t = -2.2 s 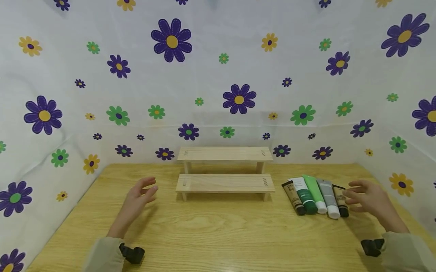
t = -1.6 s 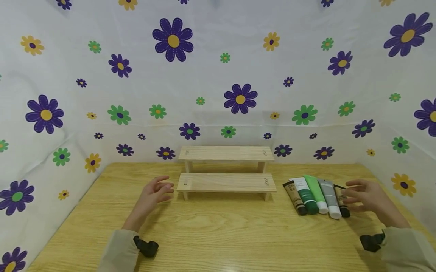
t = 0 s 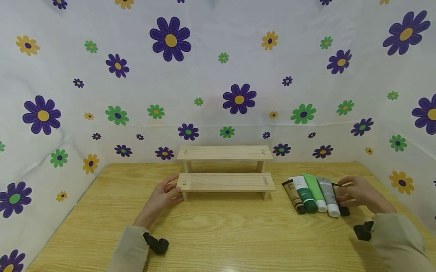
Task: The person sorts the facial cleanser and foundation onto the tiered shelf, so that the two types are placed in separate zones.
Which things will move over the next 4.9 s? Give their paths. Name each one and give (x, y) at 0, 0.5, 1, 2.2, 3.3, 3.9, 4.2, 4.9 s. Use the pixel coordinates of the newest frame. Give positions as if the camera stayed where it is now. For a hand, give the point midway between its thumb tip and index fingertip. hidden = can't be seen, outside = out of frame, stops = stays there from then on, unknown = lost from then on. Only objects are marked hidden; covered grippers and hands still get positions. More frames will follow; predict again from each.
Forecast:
gray cleanser tube with white cap: (328, 196) (328, 196) (324, 195) (329, 178) (306, 153) (286, 147) (278, 147) (262, 142)

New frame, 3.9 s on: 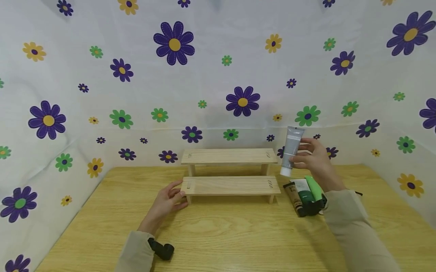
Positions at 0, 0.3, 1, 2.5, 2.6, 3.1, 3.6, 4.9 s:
gray cleanser tube with white cap: (291, 150) (282, 149) (267, 144) (224, 139) (220, 139) (203, 137) stops
right hand: (292, 148) (284, 148) (269, 145) (227, 142) (223, 141) (207, 139) (205, 140) (239, 143)

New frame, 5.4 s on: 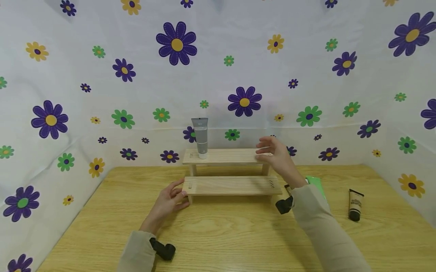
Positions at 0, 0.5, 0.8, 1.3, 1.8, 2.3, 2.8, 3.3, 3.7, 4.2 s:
light green cleanser tube: (317, 186) (317, 186) (317, 186) (317, 186) (317, 186) (317, 186) (317, 186) (319, 194) (323, 184) (318, 172)
right hand: (258, 147) (271, 150) (279, 152) (293, 157) (304, 164) (319, 174) (320, 185) (317, 188) (322, 179) (318, 167)

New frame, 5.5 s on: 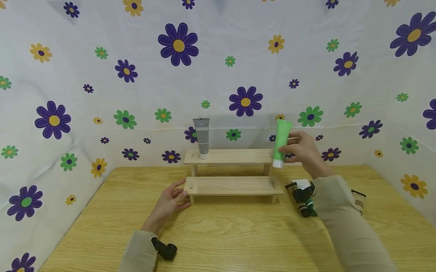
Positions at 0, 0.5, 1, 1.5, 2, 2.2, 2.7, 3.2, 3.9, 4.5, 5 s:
light green cleanser tube: (281, 143) (271, 139) (261, 137) (253, 136) (247, 135) (244, 135) (237, 137) (234, 137) stops
right hand: (282, 142) (272, 138) (262, 138) (255, 136) (249, 136) (246, 136) (240, 138) (236, 140) (267, 142) (298, 155) (308, 167)

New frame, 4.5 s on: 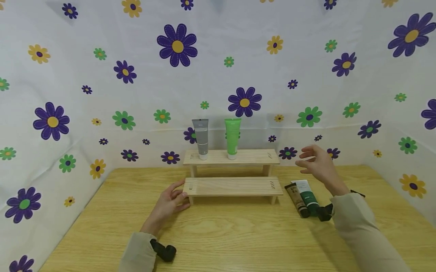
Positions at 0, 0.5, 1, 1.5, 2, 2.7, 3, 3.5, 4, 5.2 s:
white and dark green cleanser tube: (308, 198) (308, 198) (308, 198) (308, 198) (308, 198) (308, 193) (311, 186) (308, 176) (302, 166) (281, 144)
right hand: (297, 155) (308, 167) (311, 177) (310, 183) (308, 188) (309, 186) (312, 180) (309, 171) (303, 161) (284, 141)

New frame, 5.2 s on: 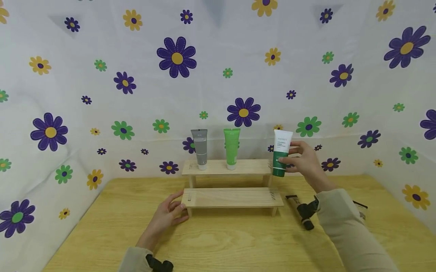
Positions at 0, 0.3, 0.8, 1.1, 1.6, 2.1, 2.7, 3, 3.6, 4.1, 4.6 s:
white and dark green cleanser tube: (281, 153) (276, 149) (267, 147) (262, 148) stops
right hand: (283, 150) (279, 147) (270, 146) (265, 148) (269, 150) (293, 171) (302, 186) (302, 190) (300, 197) (295, 200) (297, 193)

